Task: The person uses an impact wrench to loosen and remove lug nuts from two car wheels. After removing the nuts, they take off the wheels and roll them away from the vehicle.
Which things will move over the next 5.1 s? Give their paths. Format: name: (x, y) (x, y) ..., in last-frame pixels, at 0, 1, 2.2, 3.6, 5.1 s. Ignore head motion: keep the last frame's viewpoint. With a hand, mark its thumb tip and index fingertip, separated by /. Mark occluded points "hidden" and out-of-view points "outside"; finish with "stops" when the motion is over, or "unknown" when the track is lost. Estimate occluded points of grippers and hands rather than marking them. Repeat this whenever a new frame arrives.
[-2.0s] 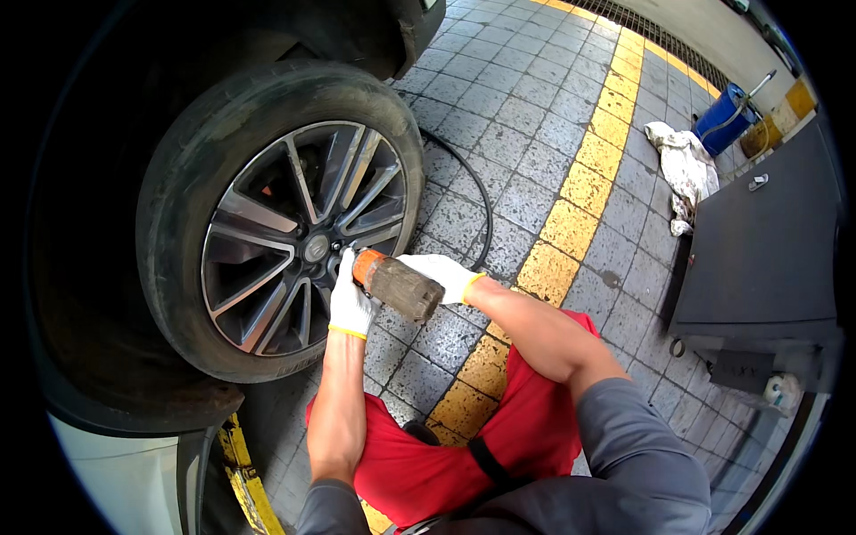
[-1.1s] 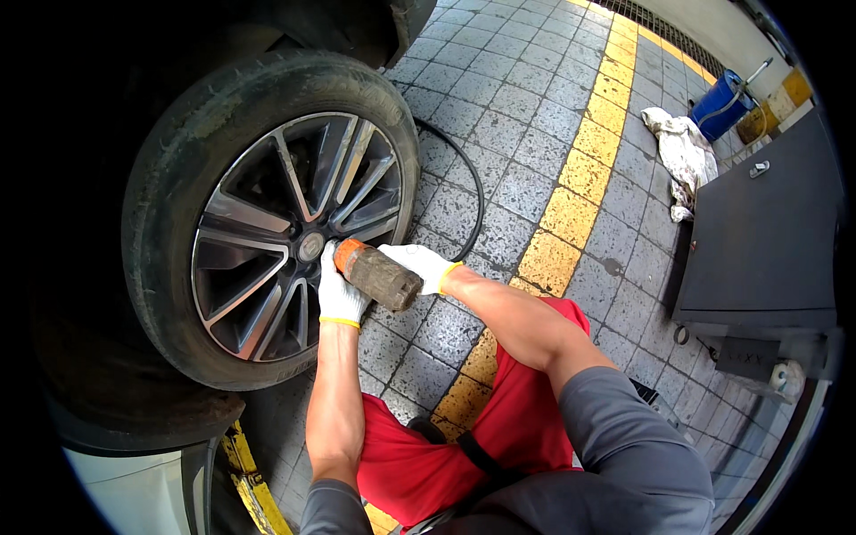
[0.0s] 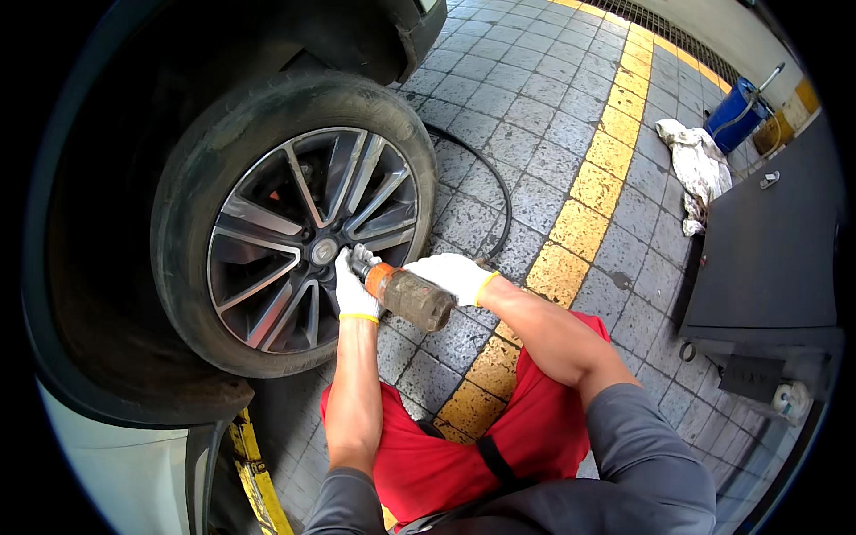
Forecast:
orange and grey impact wrench: (408, 294) (414, 304) (530, 285) (516, 282) (516, 282)
metal lug nuts: (360, 253) (348, 264) (333, 422) hidden hidden
left hand: (343, 249)/(356, 250) (346, 266)/(352, 252) (324, 411)/(327, 416) (309, 424)/(300, 415) (163, 240)/(171, 255)
right hand: (421, 290)/(405, 273) (433, 288)/(413, 275) (541, 269)/(526, 257) (387, 329)/(390, 317) (320, 244)/(293, 263)

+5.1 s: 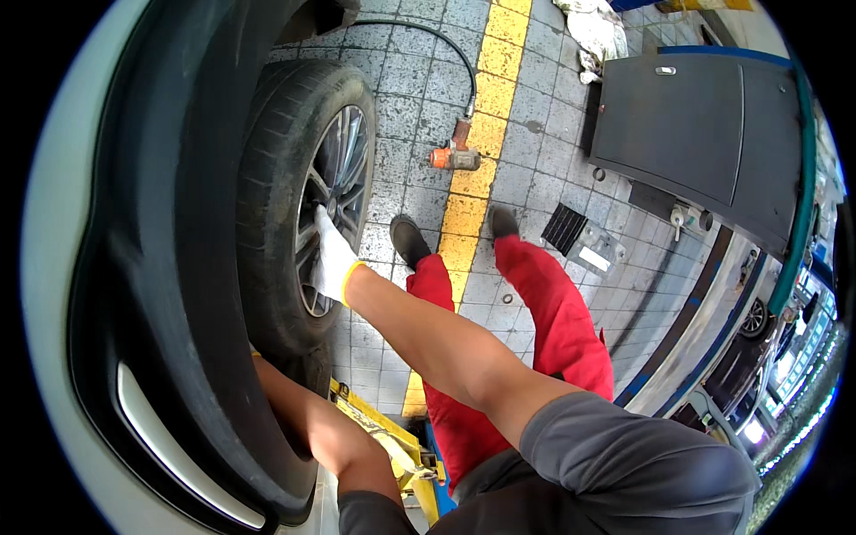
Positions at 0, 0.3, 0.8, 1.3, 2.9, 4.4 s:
car wheel with alloy rim: (308, 207) (292, 213) (396, 197) (443, 142) outside outside
left hand: (209, 316)/(204, 316) (210, 315)/(208, 331) (310, 300)/(304, 289) (345, 219)/(345, 204) outside outside
right hand: (319, 208)/(293, 231) (337, 215)/(308, 236) (425, 215)/(400, 217) (519, 169)/(489, 170) outside outside

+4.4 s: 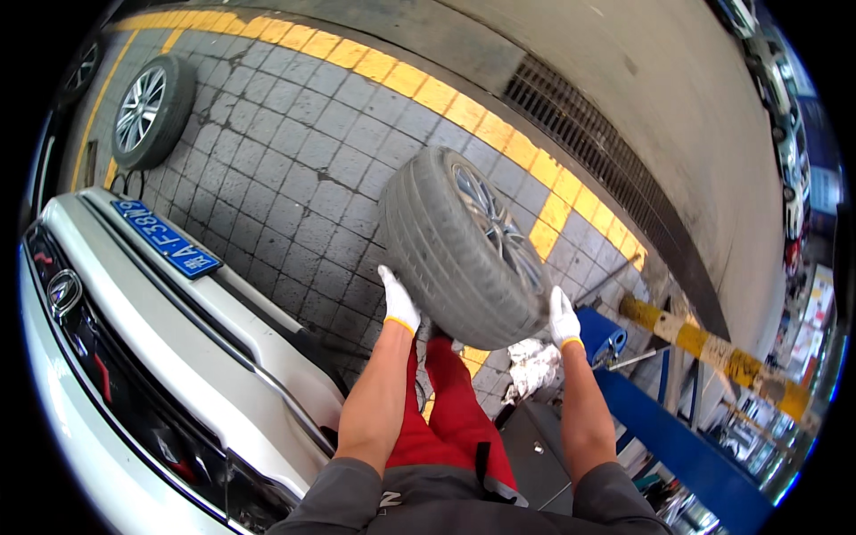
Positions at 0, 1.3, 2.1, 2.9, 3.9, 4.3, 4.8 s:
car wheel with alloy rim: (464, 249) (287, 66) (218, 32) (270, 53) (218, 11) (225, 15) (232, 6)
car wheel with alloy rim: (151, 111) (151, 111) (151, 111) (152, 115) (151, 115) (159, 105) (166, 96)
left hand: (380, 266)/(409, 264) (274, 101)/(277, 122) (197, 53)/(199, 77) (164, 150)/(158, 157) (137, 124)/(136, 134) (158, 112)/(158, 118) (165, 110)/(165, 109)
right hand: (554, 293)/(558, 289) (360, 24)/(371, 43) (225, 2)/(249, 1) outside (198, 25)/(204, 25) (189, 42)/(198, 42) (195, 37)/(203, 36)

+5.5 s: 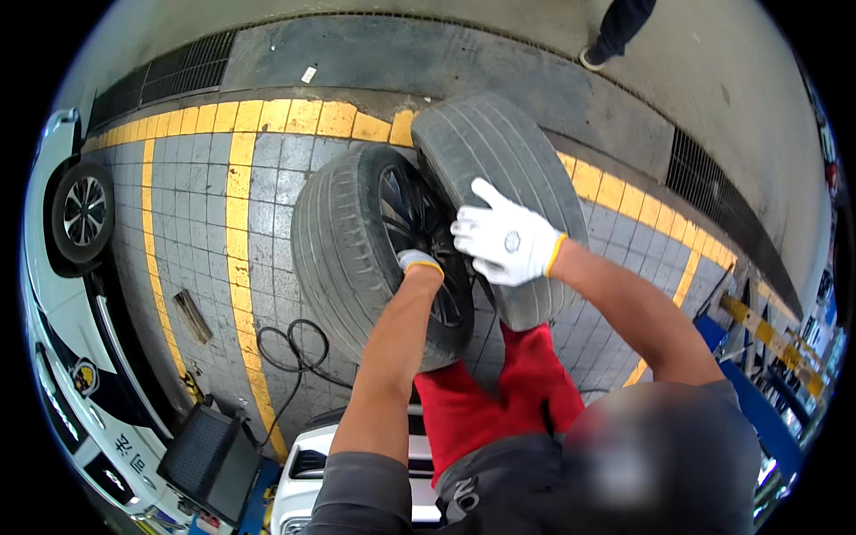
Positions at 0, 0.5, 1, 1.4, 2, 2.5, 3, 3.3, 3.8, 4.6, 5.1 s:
car wheel with alloy rim: (502, 201) (497, 198) (496, 190) (524, 163) (441, 118) (402, 46) (302, 20) outside outside (147, 8) (131, 26)
car wheel with alloy rim: (381, 258) (374, 262) (377, 249) (411, 215) (344, 186) (281, 93) (228, 73) (204, 46) (153, 32) (116, 39) (94, 56)
left hand: (429, 273)/(422, 267) (326, 326)/(316, 330) (371, 264)/(361, 276) (404, 307)/(410, 293) (290, 243)/(316, 227) (333, 192)/(340, 187) (199, 172)/(215, 173) (213, 137)/(241, 131) (162, 85)/(184, 94) (102, 82)/(110, 85) (106, 80)/(119, 83)
right hand: (482, 264)/(464, 245) (476, 240)/(458, 221) (448, 196)/(432, 166) (593, 167)/(597, 176) (488, 14)/(466, 41) (456, 16)/(466, 27) outside outside outside outside (138, 6)/outside

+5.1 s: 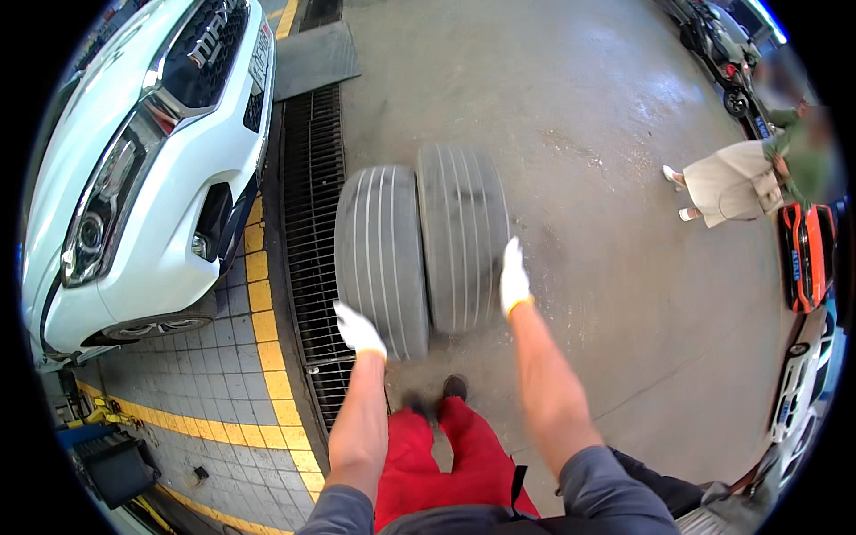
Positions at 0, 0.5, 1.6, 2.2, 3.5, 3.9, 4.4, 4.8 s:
car wheel with alloy rim: (463, 239) (457, 131) outside outside outside outside outside outside
car wheel with alloy rim: (381, 261) (388, 142) (379, 28) outside outside outside outside outside
left hand: (335, 305)/(339, 317) (311, 197)/(317, 217) (347, 38)/(346, 54) outside outside outside outside outside
right hand: (504, 268)/(520, 271) (521, 237)/(525, 246) outside/(463, 2) outside/(480, 4) outside outside outside outside

